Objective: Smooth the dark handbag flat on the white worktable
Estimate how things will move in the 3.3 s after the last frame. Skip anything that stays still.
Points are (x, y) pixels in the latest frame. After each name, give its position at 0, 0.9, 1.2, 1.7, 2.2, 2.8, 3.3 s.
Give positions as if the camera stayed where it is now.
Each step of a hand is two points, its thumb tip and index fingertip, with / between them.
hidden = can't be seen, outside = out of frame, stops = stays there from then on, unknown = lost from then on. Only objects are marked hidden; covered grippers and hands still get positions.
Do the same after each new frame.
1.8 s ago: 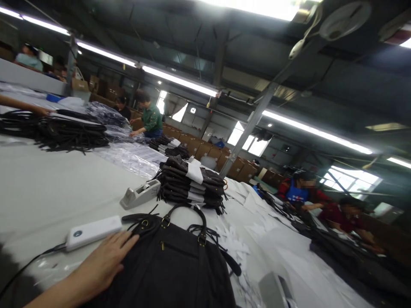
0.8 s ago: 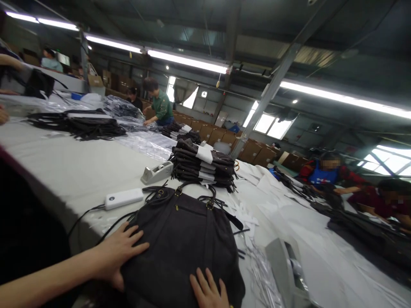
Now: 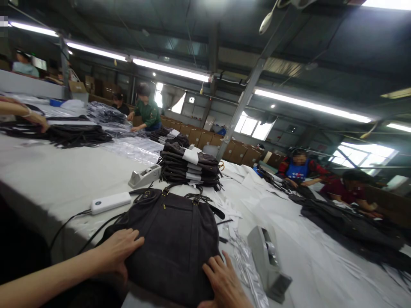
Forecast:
dark handbag with gold hardware: (170, 243) (171, 228) (171, 227) (167, 231) (168, 229) (165, 233) (165, 232)
left hand: (124, 283)/(140, 245) (137, 235)/(143, 229) (137, 235)/(143, 228) (148, 239)/(154, 243) (138, 242)/(147, 246) (167, 260)/(195, 239) (171, 256)/(195, 247)
right hand: outside/(201, 274) (203, 252)/(208, 249) (183, 263)/(189, 235) (189, 252)/(185, 248) (215, 257)/(211, 256) (217, 274)/(208, 258) (209, 275)/(211, 261)

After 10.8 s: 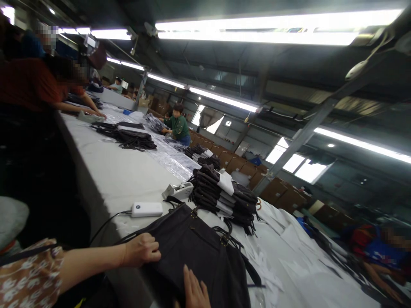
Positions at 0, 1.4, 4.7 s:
dark handbag with gold hardware: (189, 264) (185, 249) (188, 254)
left hand: (152, 253)/(155, 256) (140, 246)/(141, 235) (147, 229)/(152, 220)

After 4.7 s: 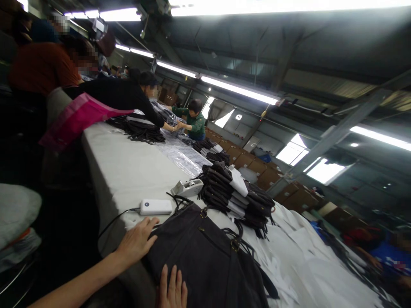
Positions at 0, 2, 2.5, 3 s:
dark handbag with gold hardware: (200, 264) (202, 284) (197, 285) (202, 271)
right hand: (163, 285)/(164, 266) outside unknown

